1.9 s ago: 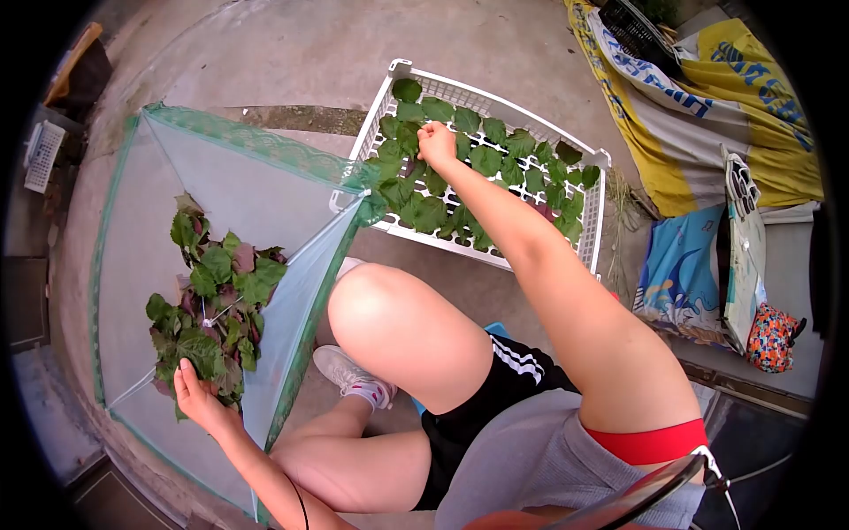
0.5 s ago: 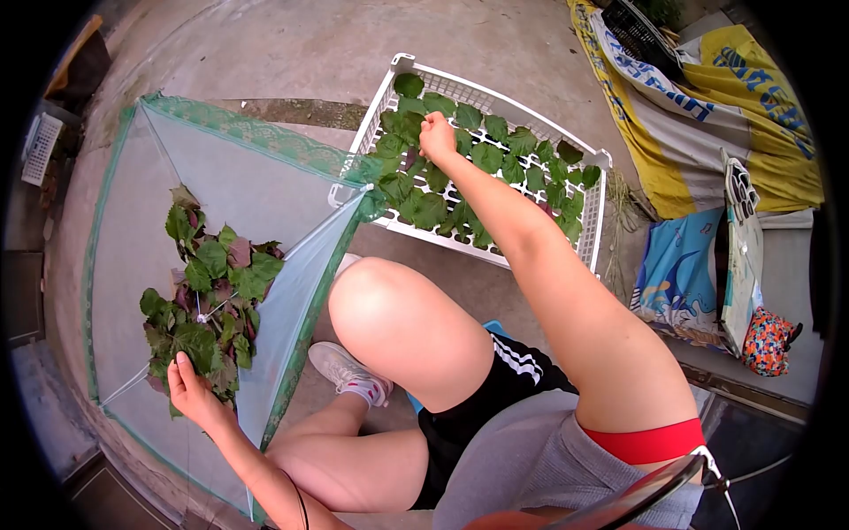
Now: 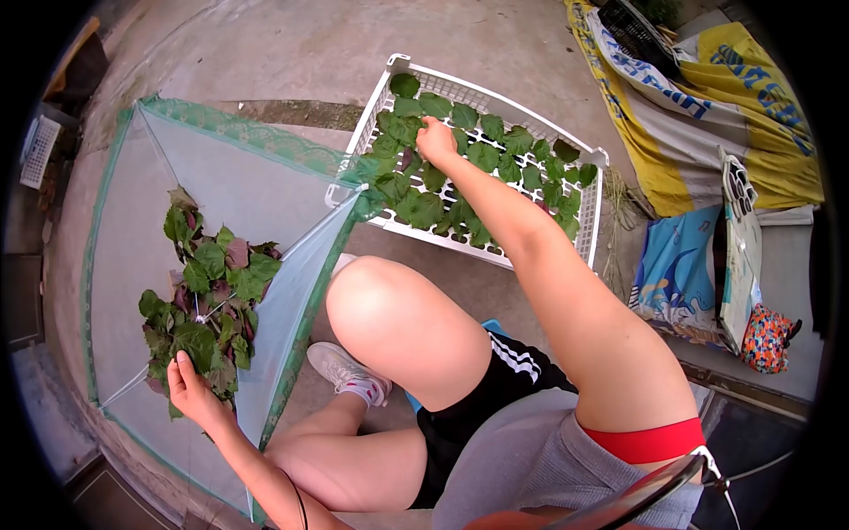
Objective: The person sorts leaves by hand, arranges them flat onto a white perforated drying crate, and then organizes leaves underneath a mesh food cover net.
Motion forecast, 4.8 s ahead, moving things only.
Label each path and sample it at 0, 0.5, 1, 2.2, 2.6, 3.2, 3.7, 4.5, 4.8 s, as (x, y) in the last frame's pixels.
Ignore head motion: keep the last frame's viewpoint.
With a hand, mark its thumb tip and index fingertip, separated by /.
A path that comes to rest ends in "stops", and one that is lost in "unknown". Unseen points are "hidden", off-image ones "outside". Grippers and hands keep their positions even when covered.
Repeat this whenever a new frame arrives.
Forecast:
pile of green and purple leaves: (207, 298) (207, 298) (207, 298) (207, 298) (207, 298) (207, 298) (191, 333) (187, 333) (177, 343)
small green leaf: (409, 130) (447, 143) (447, 143) (447, 143) (447, 143) hidden hidden hidden hidden
serrated green leaf: (194, 346) (209, 347) (232, 339) (529, 182) (531, 181) hidden hidden hidden hidden
left hand: (177, 353)/(189, 365) (189, 356)/(197, 355) (213, 348)/(215, 339) (206, 336)/(210, 326) (202, 336)/(208, 326) (178, 353)/(187, 346) (209, 362)/(200, 358) (147, 353)/(150, 350) (145, 379)/(149, 370)
right hand: (421, 131)/(425, 121) (367, 156)/(360, 144) (232, 312)/(218, 284) (532, 186)/(533, 189) (533, 192)/(549, 178) (202, 346)/(187, 315) (303, 408)/(285, 394) stops

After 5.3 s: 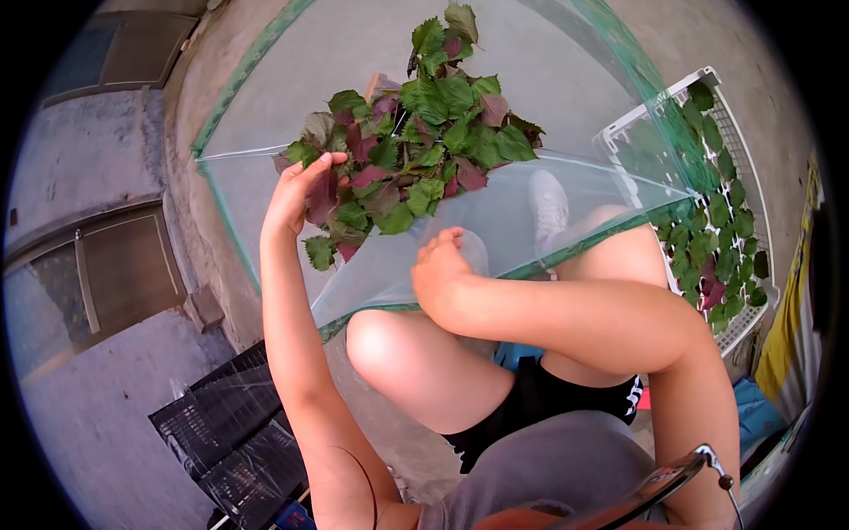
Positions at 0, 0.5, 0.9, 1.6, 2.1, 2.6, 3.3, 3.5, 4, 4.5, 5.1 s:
green-trimmed mesh food cover: (405, 142) (411, 146) (415, 146) (422, 145) (423, 147) (426, 146) (427, 148) stops
pile of green and purple leaves: (402, 146) (411, 143) (409, 149) (417, 152) (418, 148) (433, 149) (437, 152) (437, 151) (441, 157) (429, 156) (430, 181)
left hand: (329, 155)/(340, 153) (401, 191)/(371, 168) (318, 147)/(331, 143) (301, 183)/(300, 180) (459, 211)/(429, 155) (391, 157)/(391, 158) (375, 165)/(381, 163) (369, 167)/(376, 170) (392, 180)/(396, 179) (339, 176)/(325, 178) (334, 172)/(334, 176)

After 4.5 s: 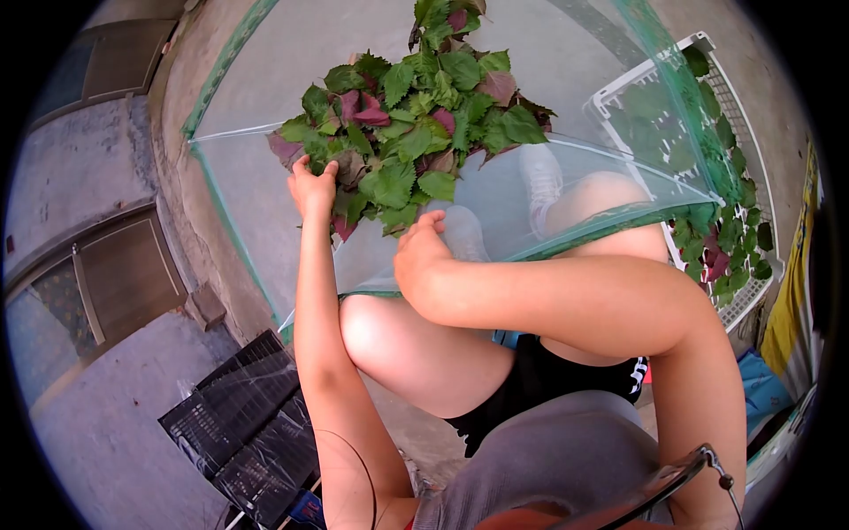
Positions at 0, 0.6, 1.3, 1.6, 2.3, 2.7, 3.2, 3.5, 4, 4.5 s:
pile of green and purple leaves: (402, 130) (392, 153) stops
broad green leaf: hidden hidden hidden hidden (389, 29) (382, 37) (371, 53) (353, 89) (363, 51) (366, 54)
green leaf with purple underside: hidden hidden hidden hidden hidden (364, 106) (314, 102) (332, 103) (345, 62) (347, 67)
left hand: (322, 161)/(308, 164) (315, 156)/(315, 161) (363, 171)/(358, 163) (326, 121)/(334, 108) (456, 108)/(455, 92) (358, 111)/(341, 92) (308, 135)/(318, 129) (331, 123)/(332, 120) (430, 170)/(444, 158) (382, 130)/(371, 115)
right hand: (447, 290)/(431, 260) (448, 288)/(431, 258) (403, 210)/(396, 170) (377, 129)/(380, 123) (405, 31)/(418, 32) (396, 43)/(414, 45) (367, 42)/(382, 51) (345, 70)/(343, 86) (367, 34)/(373, 43) (369, 36)/(374, 51)

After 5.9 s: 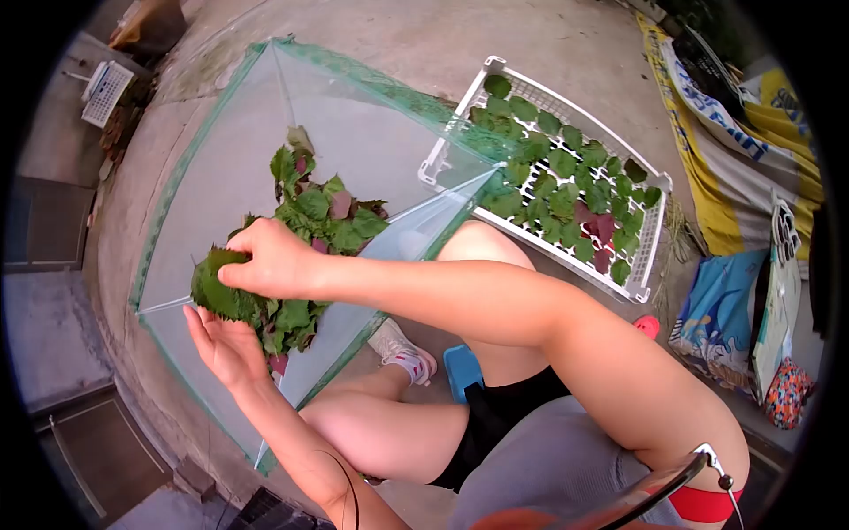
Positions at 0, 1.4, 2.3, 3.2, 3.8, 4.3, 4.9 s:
pile of green and purple leaves: (302, 245) (302, 245) (302, 245) (302, 245) (302, 245) (286, 257) (272, 290)
broad green leaf: (228, 281) (512, 80) (483, 91) (484, 86) (492, 88) stops
green leaf with purple underside: (223, 289) (300, 277) (307, 246) (309, 234) (297, 253) hidden hidden
left hand: (188, 309)/(205, 279) (277, 263)/(273, 257) (287, 237)/(286, 234) (289, 227)/(287, 217) (286, 255)/(280, 253) (337, 266)/(307, 218) (322, 247)/(302, 215)
right hand: (229, 275)/(242, 275) (531, 78)/(525, 74) (487, 92)/(496, 86) (486, 81)/(489, 74) (347, 345)/(328, 317) (368, 359)/(363, 350) (374, 356)/(369, 345)

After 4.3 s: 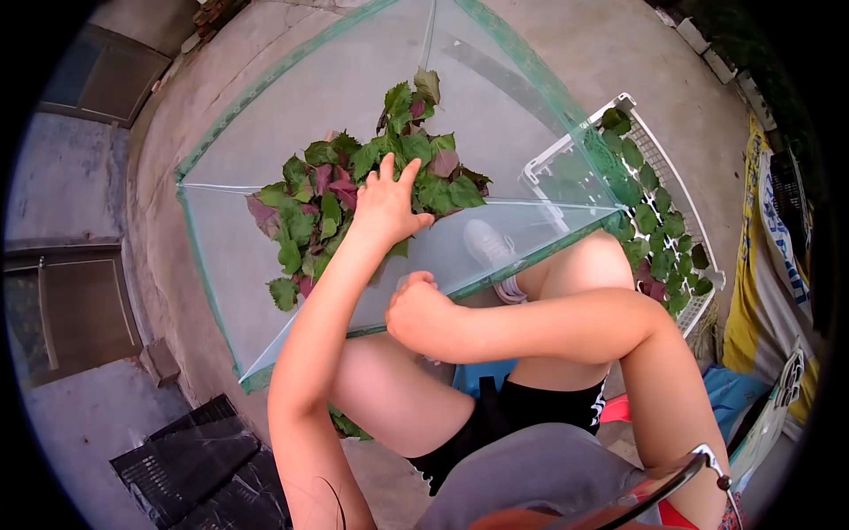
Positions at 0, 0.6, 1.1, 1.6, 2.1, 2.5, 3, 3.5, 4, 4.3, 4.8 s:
pile of green and purple leaves: (361, 188) (327, 217) (330, 215) (365, 210) (389, 200) (393, 197) (375, 197) stops
pointed green leaf: hidden hidden hidden hidden hidden hidden hidden (388, 185) (358, 184) (388, 195) (665, 142)
left hand: (425, 220)/(414, 161) (405, 194)/(397, 155) (294, 185)/(312, 172) (368, 154)/(376, 152) (401, 153)/(386, 133) (374, 149)/(389, 140) (405, 190)/(390, 190) (381, 192)/(373, 191) (344, 208)/(334, 201) (354, 218)/(345, 202) (364, 209)/(368, 196)
right hand: (420, 323)/(417, 312) (430, 322)/(428, 310) (419, 335)/(412, 316) (426, 336)/(421, 318) (432, 340)/(416, 318) unknown

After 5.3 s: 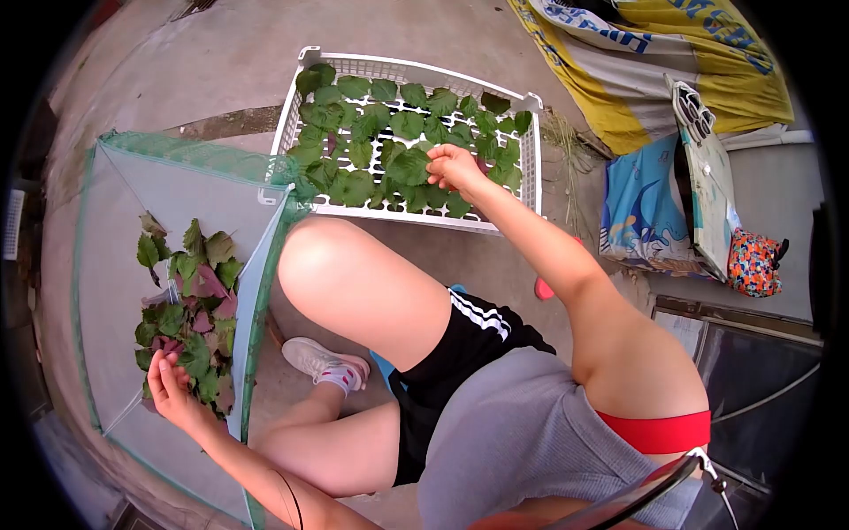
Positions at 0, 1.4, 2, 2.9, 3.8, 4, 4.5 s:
pile of green and purple leaves: (190, 315) (190, 315) (190, 315) (204, 326) (191, 343) (199, 339) (198, 339)
pointed green leaf: (409, 166) (393, 187) hidden hidden hidden hidden hidden
left hand: (161, 362)/(159, 350) (172, 349)/(171, 340) (196, 365)/(187, 358) (145, 351)/(147, 349) (129, 402)/(131, 390) (153, 402)/(144, 390) (144, 401)/(147, 399)
right hand: (428, 167)/(428, 157) (404, 179)/(402, 180) (257, 396)/(253, 393) (276, 387)/(261, 379) (299, 396)/(256, 382) (294, 394)/(256, 382) (288, 393)/(256, 382)

